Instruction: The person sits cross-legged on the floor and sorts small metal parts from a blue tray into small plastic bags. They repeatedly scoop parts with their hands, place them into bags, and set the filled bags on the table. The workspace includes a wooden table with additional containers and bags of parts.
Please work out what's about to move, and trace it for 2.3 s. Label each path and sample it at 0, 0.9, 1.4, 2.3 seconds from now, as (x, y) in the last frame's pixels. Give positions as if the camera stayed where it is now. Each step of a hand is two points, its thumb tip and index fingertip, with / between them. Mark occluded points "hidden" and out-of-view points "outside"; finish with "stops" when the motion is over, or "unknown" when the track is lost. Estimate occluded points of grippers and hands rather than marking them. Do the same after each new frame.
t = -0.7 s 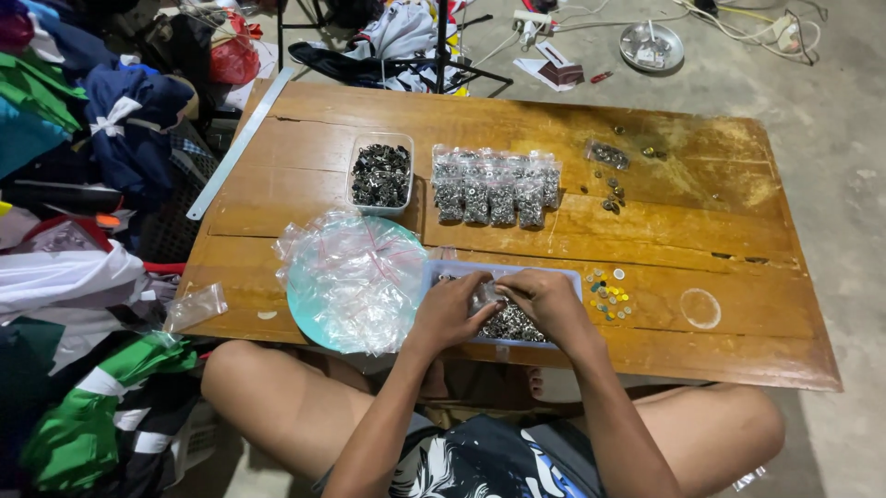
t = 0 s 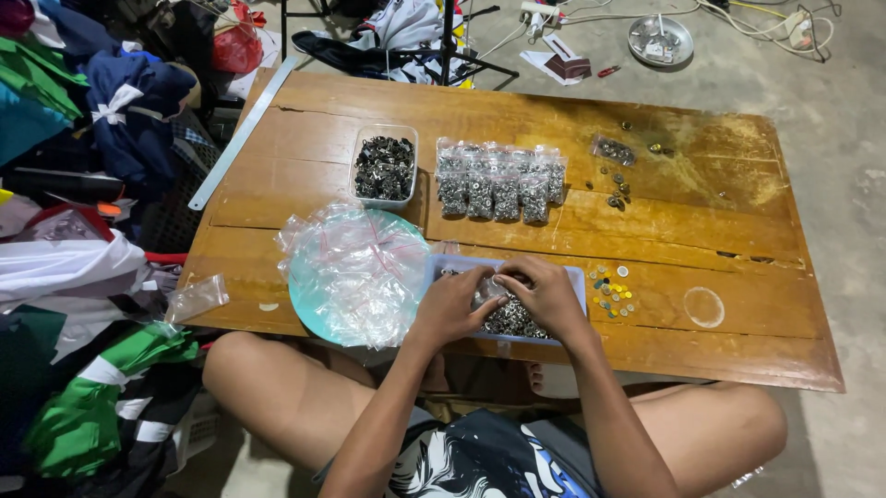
right hand: (498, 280)/(497, 273) (512, 263)/(505, 265) (521, 309)/(513, 301) (508, 287)/(500, 274)

